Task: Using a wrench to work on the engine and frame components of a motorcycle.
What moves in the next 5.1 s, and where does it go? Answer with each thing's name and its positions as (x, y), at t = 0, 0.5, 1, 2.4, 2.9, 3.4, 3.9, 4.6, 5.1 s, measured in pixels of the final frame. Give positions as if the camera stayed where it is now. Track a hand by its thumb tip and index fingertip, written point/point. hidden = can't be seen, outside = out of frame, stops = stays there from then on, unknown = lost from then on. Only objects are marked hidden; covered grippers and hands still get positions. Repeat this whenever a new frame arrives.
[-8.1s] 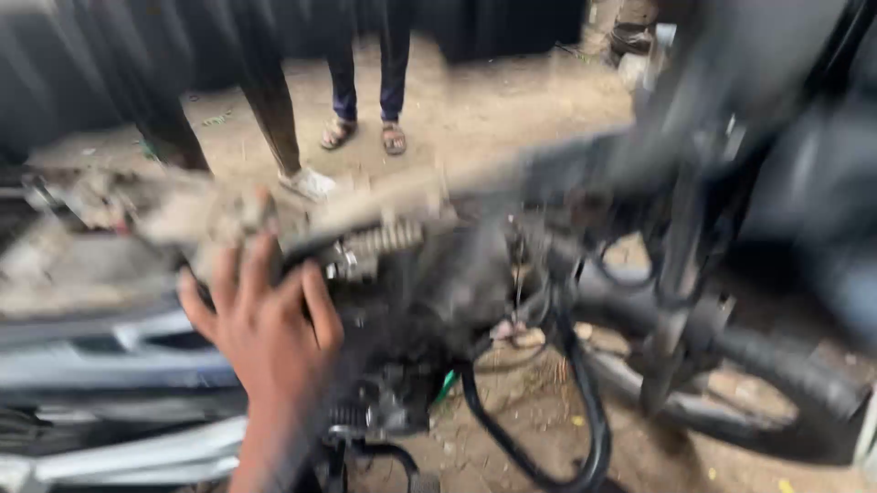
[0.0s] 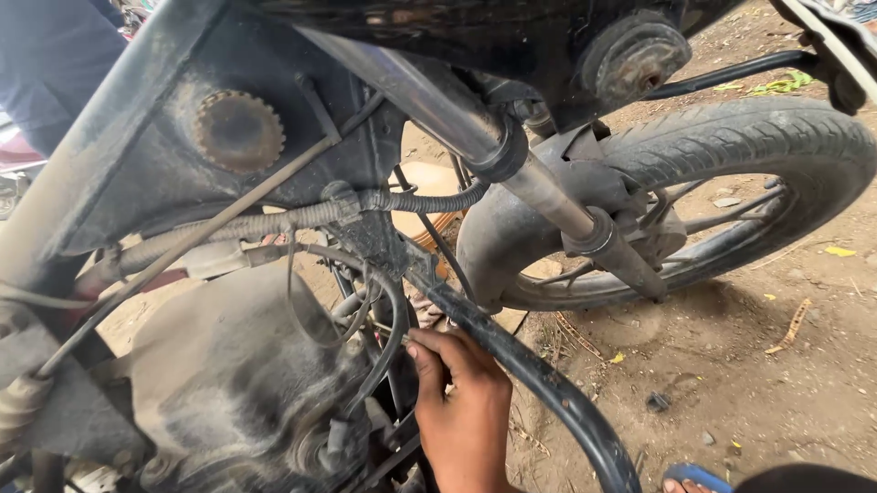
small metal wrench: (410, 341) (401, 342) (409, 330) (408, 334) (414, 318) (402, 310) (419, 343) (417, 332) (411, 363)
black spark plug cable: (397, 326) (397, 326) (397, 326) (270, 326) (227, 336) (241, 331) (237, 336) (284, 324) (288, 324)
right hand: (416, 348)/(417, 334) (410, 356)/(407, 342) (415, 338)/(423, 316) (418, 346)/(418, 335) (412, 319)/(408, 310) (408, 310)/(404, 301) (436, 360)/(430, 350) (416, 335)/(412, 328) (421, 374)/(417, 357)

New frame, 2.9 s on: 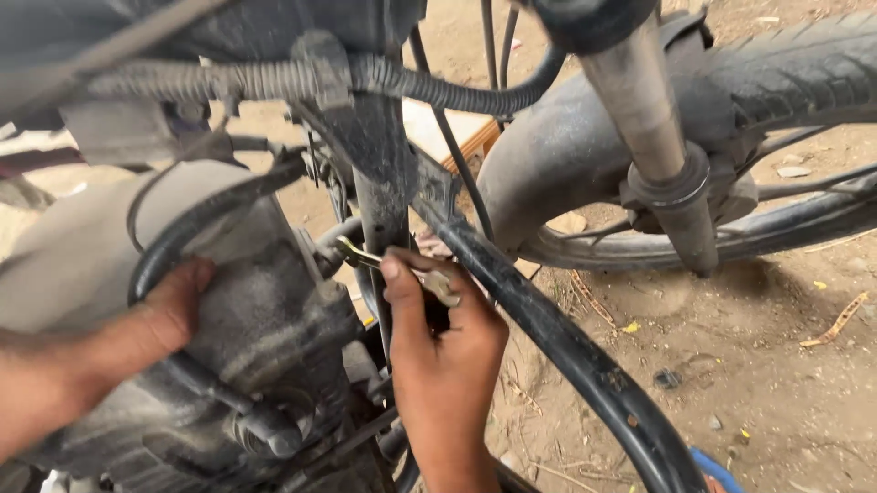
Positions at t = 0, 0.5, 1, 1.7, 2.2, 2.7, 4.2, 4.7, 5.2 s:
small metal wrench: (397, 268) (383, 255) (401, 298) (399, 287) (387, 318) (386, 331) (376, 316) (398, 315) (389, 293)
black spark plug cable: (159, 251) (164, 250) (165, 254) (175, 264) (183, 263) (190, 266) (180, 271) (177, 264) (187, 279)
left hand: (121, 337)/(173, 303) (84, 248)/(142, 226) (30, 201)/(100, 224) (226, 259)/outside (219, 267)/outside (189, 285)/outside (174, 298)/outside (179, 272)/outside (189, 303)/outside
right hand: (394, 270)/(390, 256) (391, 256)/(387, 243) (418, 322)/(413, 307) (397, 292)/(392, 280) (398, 334)/(396, 311) (391, 360)/(397, 337) (389, 345)/(390, 312) (406, 336)/(403, 308) (374, 294)/(381, 277)

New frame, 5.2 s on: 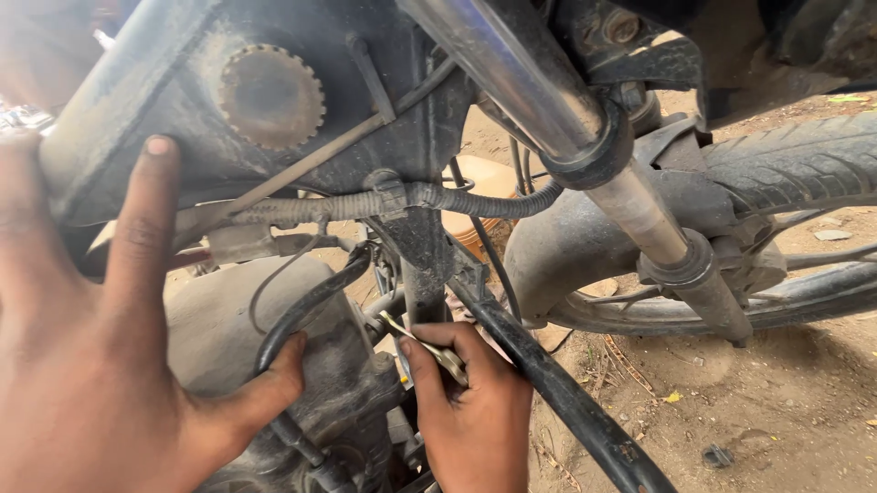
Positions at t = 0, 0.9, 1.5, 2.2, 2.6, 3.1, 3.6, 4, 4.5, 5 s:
small metal wrench: (423, 345) (430, 367) (400, 331) (401, 367) (428, 370) (428, 354) (427, 353) (410, 376) (421, 384) (440, 370)
left hand: (279, 349)/(142, 150) (272, 349)/(139, 154) (281, 359)/(150, 168) (267, 365)/(142, 172) (265, 353)/(146, 174) (282, 363)/(157, 173) (283, 366)/(150, 172) (273, 362)/(147, 168) (277, 365)/(156, 179) (293, 369)/(157, 182)
right hand: (411, 345)/(417, 331) (437, 377)/(439, 358) (392, 336)/(400, 329) (409, 381)/(413, 376) (451, 389)/(445, 378) (430, 364)/(442, 351) (416, 361)/(423, 343) (421, 403)/(422, 391) (426, 410)/(434, 390) (439, 379)/(440, 361)

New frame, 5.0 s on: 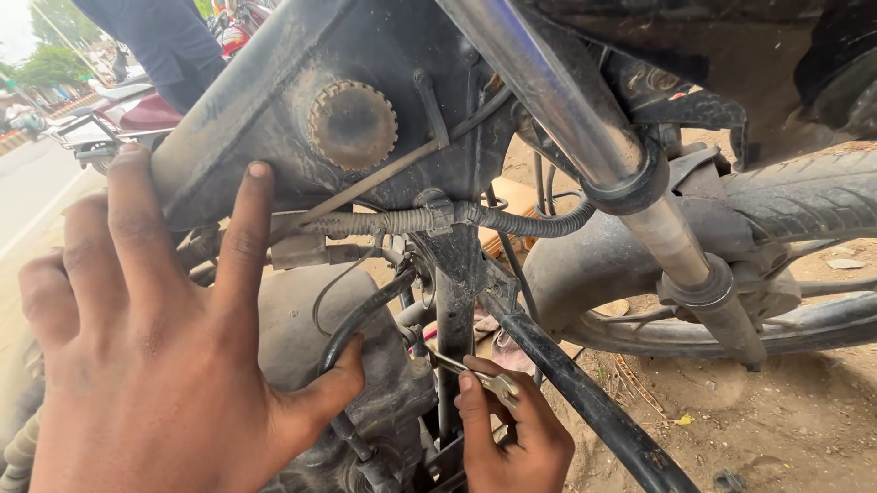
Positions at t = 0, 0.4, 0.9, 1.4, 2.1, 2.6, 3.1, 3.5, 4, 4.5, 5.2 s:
small metal wrench: (469, 371) (461, 354) (461, 357) (439, 385) (444, 360) (438, 353) (424, 350) (422, 370) (435, 353) (428, 374) (427, 373)
left hand: (344, 358)/(244, 180) (339, 360)/(242, 179) (333, 355)/(242, 176) (336, 356)/(249, 172) (330, 365)/(239, 180) (338, 364)/(234, 183) (330, 360)/(238, 178) (324, 351)/(235, 180) (323, 345)/(246, 178) (326, 352)/(239, 176) (333, 356)/(248, 183)
right hand: (468, 380)/(469, 363) (464, 365)/(465, 342) (464, 372)/(460, 346) (448, 411)/(445, 394) (455, 381)/(452, 357) (455, 374)/(445, 344) (446, 388)/(433, 346) (440, 413)/(436, 371) (453, 387)/(446, 350) (448, 412)/(437, 367) (423, 414)/(432, 389)

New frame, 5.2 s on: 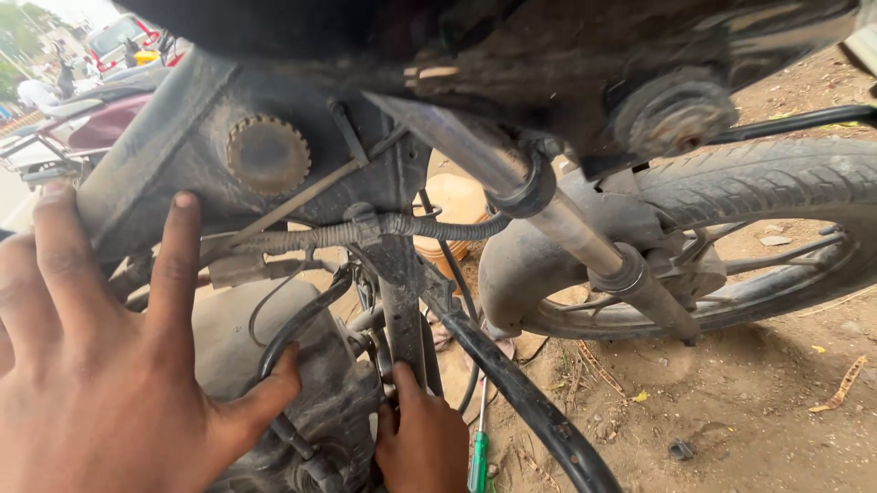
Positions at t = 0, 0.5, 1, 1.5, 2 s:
small metal wrench: (386, 373) (401, 381) (411, 371) (403, 364) (391, 382)
right hand: (385, 411)/(393, 387) (407, 411)/(408, 393) (424, 395)/(425, 369) (417, 385)/(414, 361) (391, 412)/(396, 397)

